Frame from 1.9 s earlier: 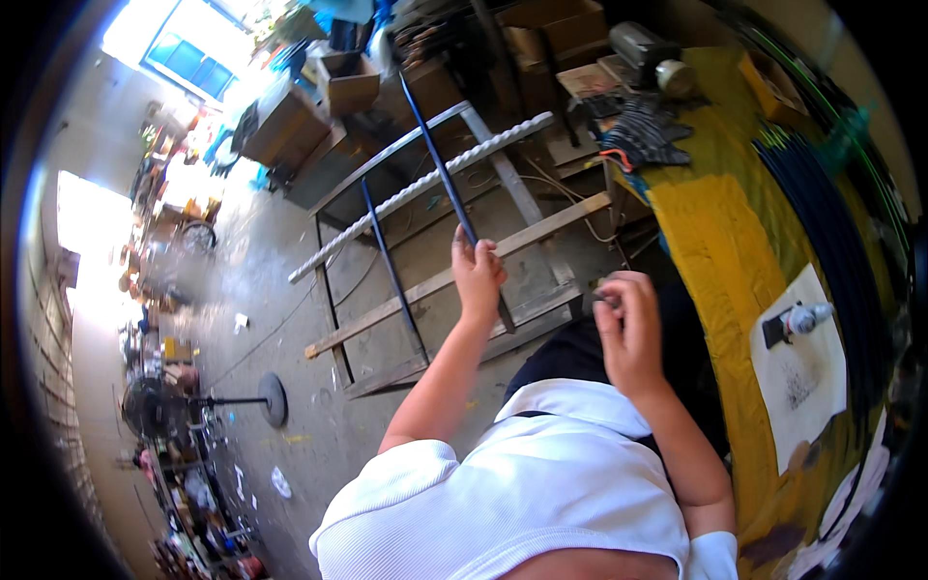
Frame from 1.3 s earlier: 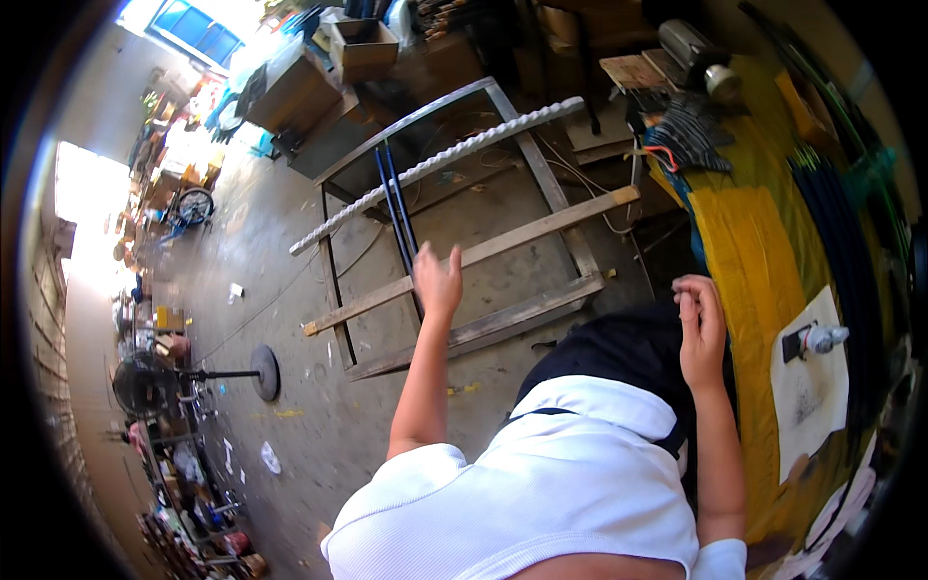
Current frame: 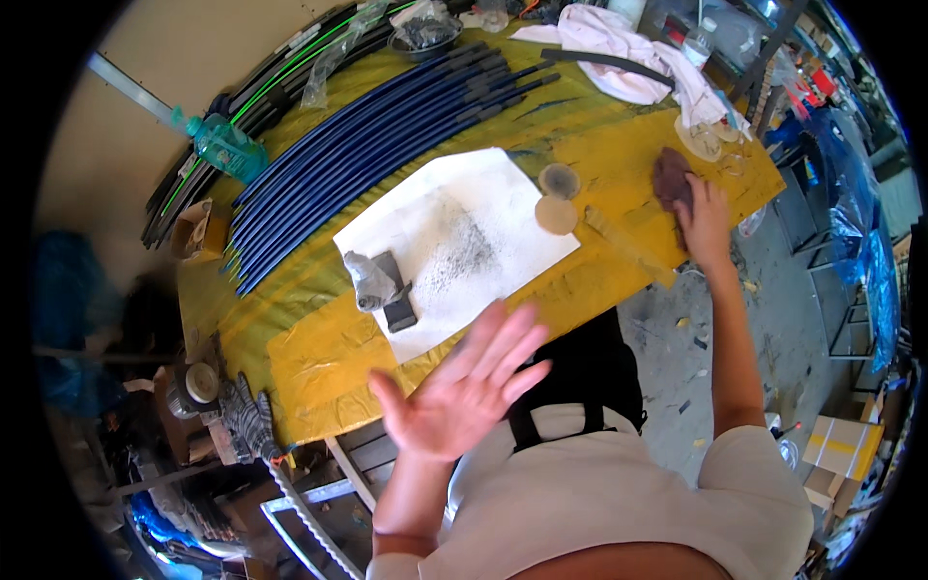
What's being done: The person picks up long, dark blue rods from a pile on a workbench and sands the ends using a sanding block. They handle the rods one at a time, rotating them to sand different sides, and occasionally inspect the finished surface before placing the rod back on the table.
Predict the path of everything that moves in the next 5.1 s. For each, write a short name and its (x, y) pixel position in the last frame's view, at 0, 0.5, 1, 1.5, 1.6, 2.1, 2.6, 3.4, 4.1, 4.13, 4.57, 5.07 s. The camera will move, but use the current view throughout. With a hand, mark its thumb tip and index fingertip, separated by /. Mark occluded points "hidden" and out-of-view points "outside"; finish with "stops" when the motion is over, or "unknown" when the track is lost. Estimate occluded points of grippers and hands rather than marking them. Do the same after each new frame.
brown cloth: (671, 181) (569, 356) (560, 368) (681, 169) (665, 168) stops
thick dark blue rod section: hidden hidden hidden hidden hidden (370, 181) (350, 189) (231, 211) (151, 349) (165, 344) (222, 326) (220, 324)
dark blue rod section with gray end: hidden hidden hidden hidden hidden hidden hidden hidden (497, 124) (495, 116) (375, 142) (399, 299)
left hand: (364, 368)/(500, 303) (568, 351)/(634, 298) (624, 431)/(644, 348) (317, 268)/(317, 245) (288, 250)/(283, 235) (327, 217)/(329, 211) (298, 238)/(281, 231) (334, 227)/(292, 144) (163, 338)/(164, 340) (178, 335)/(178, 334) (239, 326)/(224, 327) (300, 308)/(327, 278)
right hand: (685, 200)/(695, 175) (590, 338)/(600, 313) (627, 337)/(622, 294) (703, 143)/(704, 128) (684, 151)/(686, 134) (633, 165)/(630, 161) (598, 90)/(589, 86) (502, 248)/(471, 243) (770, 240)/(754, 227) (768, 240)/(752, 225) (703, 245)/(687, 231) (468, 297)/(445, 298)

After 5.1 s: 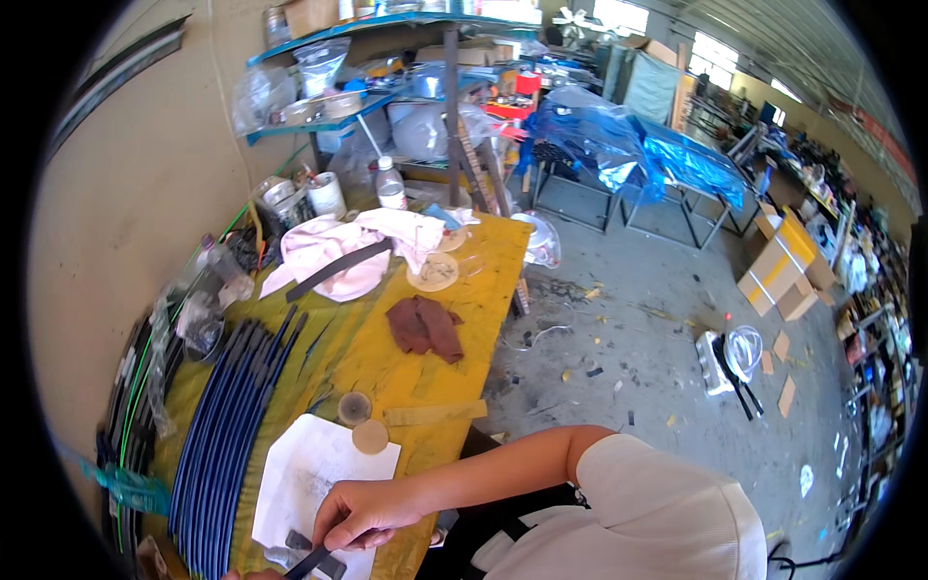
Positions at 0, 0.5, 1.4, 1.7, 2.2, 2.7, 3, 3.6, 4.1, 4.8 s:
dark blue rod section with gray end: (304, 565) (309, 515) hidden outside outside outside outside outside outside (291, 572)
thin blue rod with green tip: hidden (345, 499) (285, 465) (275, 446) (256, 464) stops
yellow-backed sandpaper strip: (435, 413) (435, 413) (435, 413) (435, 413) hidden hidden hidden hidden hidden (406, 401)
right hand: (338, 543)/(330, 549) (423, 395)/(414, 393) (330, 338)/(330, 336) (313, 317)/(312, 310) (350, 506)/(330, 501) (364, 507)/(350, 496) (348, 520)/(337, 510) (292, 502)/(290, 496) (334, 429)/(329, 436) (413, 404)/(409, 383)

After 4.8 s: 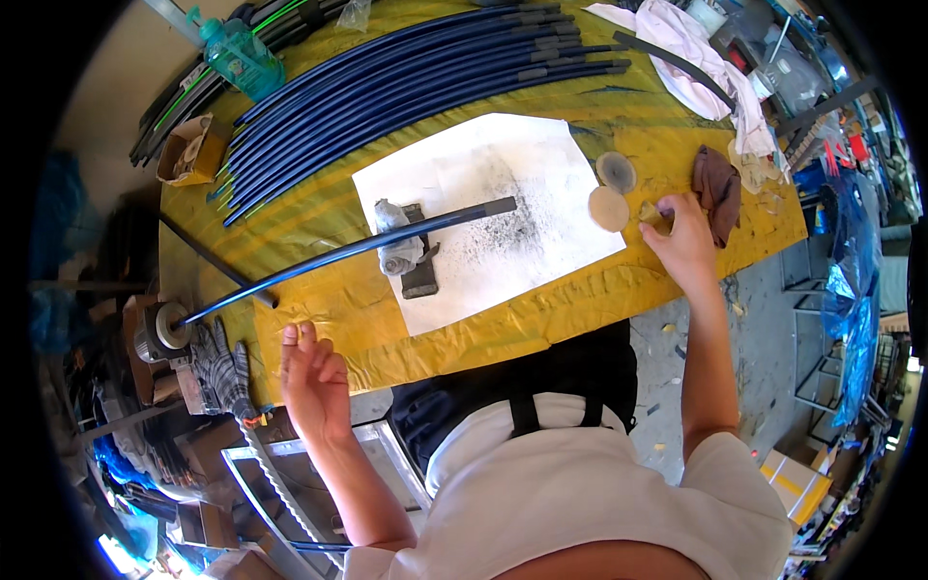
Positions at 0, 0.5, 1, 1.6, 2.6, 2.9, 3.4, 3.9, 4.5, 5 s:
dark blue rod section with gray end: (355, 248) (355, 248) (355, 248) (352, 258) (376, 272) (374, 266) (386, 270) (386, 269) (388, 287) (387, 284)
yellow-backed sandpaper strip: (655, 217) (648, 291) (556, 245) (538, 216) (529, 232) (544, 225) (545, 251) (540, 234) (551, 242) (546, 241)
left hand: (303, 342)/(294, 323) (589, 379)/(561, 298) (556, 268)/(584, 267) (549, 246)/(566, 250) (523, 240)/(553, 256) (539, 241)/(567, 264) (548, 250)/(571, 265) (541, 244)/(566, 265) (529, 252)/(567, 270) (523, 255)/(563, 271)
right hand: (650, 224)/(665, 206) (713, 276)/(667, 219) (551, 250)/(562, 196) (536, 219)/(527, 192) (515, 231)/(511, 203) (538, 226)/(518, 189) (541, 240)/(526, 205) (536, 235)/(521, 193) (523, 247)/(518, 206) (522, 245)/(511, 205)

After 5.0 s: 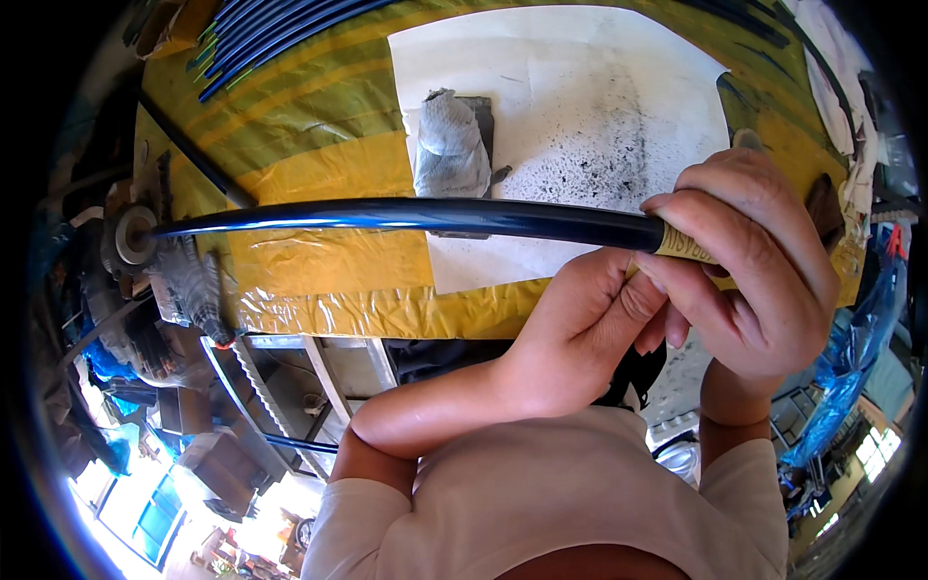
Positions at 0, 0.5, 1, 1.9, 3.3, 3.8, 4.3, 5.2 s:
dark blue rod section with gray end: (413, 213) (394, 202) (376, 180) (384, 167) (377, 169) (375, 167) (382, 166) (387, 163)
yellow-backed sandpaper strip: (680, 244) (665, 225) (650, 191) (659, 174) (625, 170) (632, 168) (642, 169) (625, 165)
left hand: (658, 268)/(693, 306) (649, 251)/(682, 280) (642, 219)/(671, 249) (661, 201)/(681, 237) (630, 193)/(658, 225) (634, 188)/(661, 219) (641, 188)/(669, 219) (626, 185)/(659, 211)
right hand: (658, 247)/(686, 197) (655, 228)/(671, 186) (638, 199)/(652, 163) (662, 188)/(670, 143) (621, 179)/(626, 146) (628, 176)/(630, 143) (636, 179)/(637, 143) (622, 176)/(622, 136)

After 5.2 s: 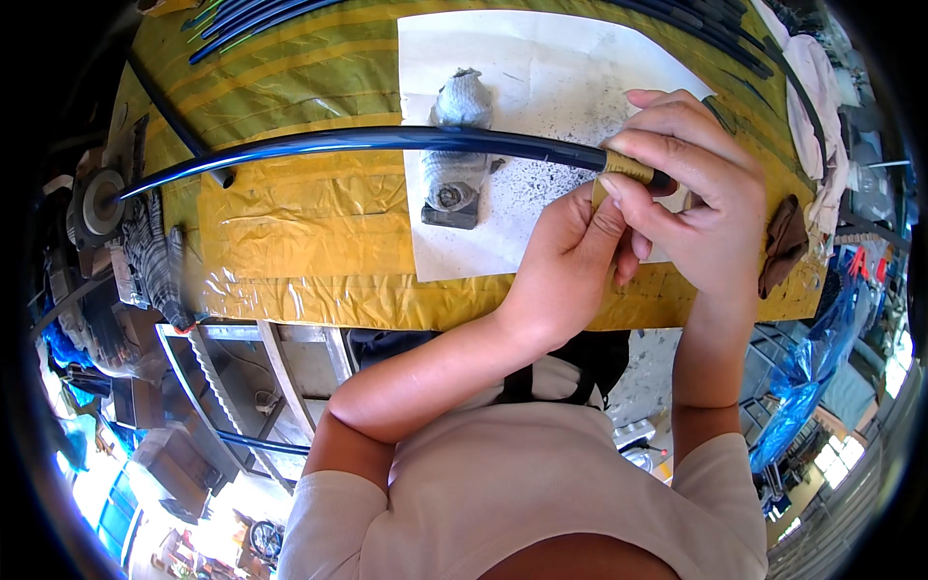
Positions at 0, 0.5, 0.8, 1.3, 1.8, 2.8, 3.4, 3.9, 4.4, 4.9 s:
yellow-backed sandpaper strip: (622, 168) (628, 170) (639, 171) (658, 178) (634, 168) (628, 169) (665, 178) (653, 175) (629, 167) (624, 164)
left hand: (621, 187)/(648, 214) (625, 189)/(656, 208) (638, 190)/(669, 212) (653, 200)/(675, 229) (628, 185)/(652, 220) (628, 186)/(651, 229) (659, 195)/(678, 229) (649, 197)/(673, 226) (627, 188)/(647, 221) (619, 184)/(642, 218)
right hand: (617, 178)/(624, 141) (631, 179)/(633, 148) (638, 185)/(643, 150) (645, 191)/(659, 159) (626, 172)/(638, 145) (622, 173)/(633, 145) (648, 185)/(664, 155) (636, 187)/(649, 155) (615, 174)/(627, 145) (609, 172)/(625, 144)

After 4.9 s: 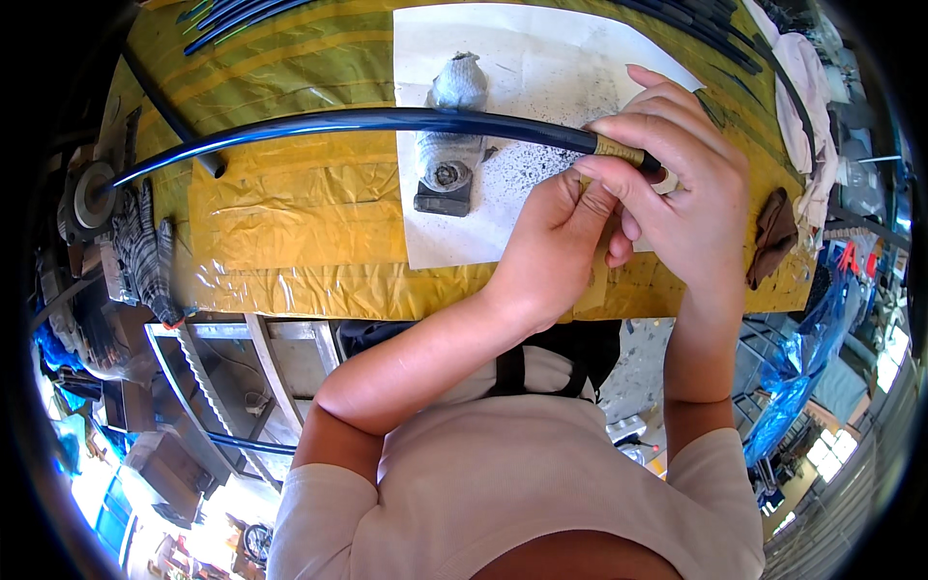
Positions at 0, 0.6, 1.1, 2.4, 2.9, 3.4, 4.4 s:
yellow-backed sandpaper strip: (615, 151) (610, 151) (637, 195) (739, 319) (769, 363) (742, 336) (675, 243)
left hand: (610, 170)/(633, 204) (610, 172)/(633, 206) (652, 180)/(682, 209) (687, 312)/(741, 255) (731, 367)/(751, 363) (772, 317)/(765, 313) (683, 233)/(691, 266)
right hand: (600, 159)/(616, 131) (600, 160)/(611, 131) (670, 165)/(675, 93) (758, 343)/(781, 358) (760, 380)/(770, 384) (745, 408)/(760, 407) (712, 212)/(724, 197)

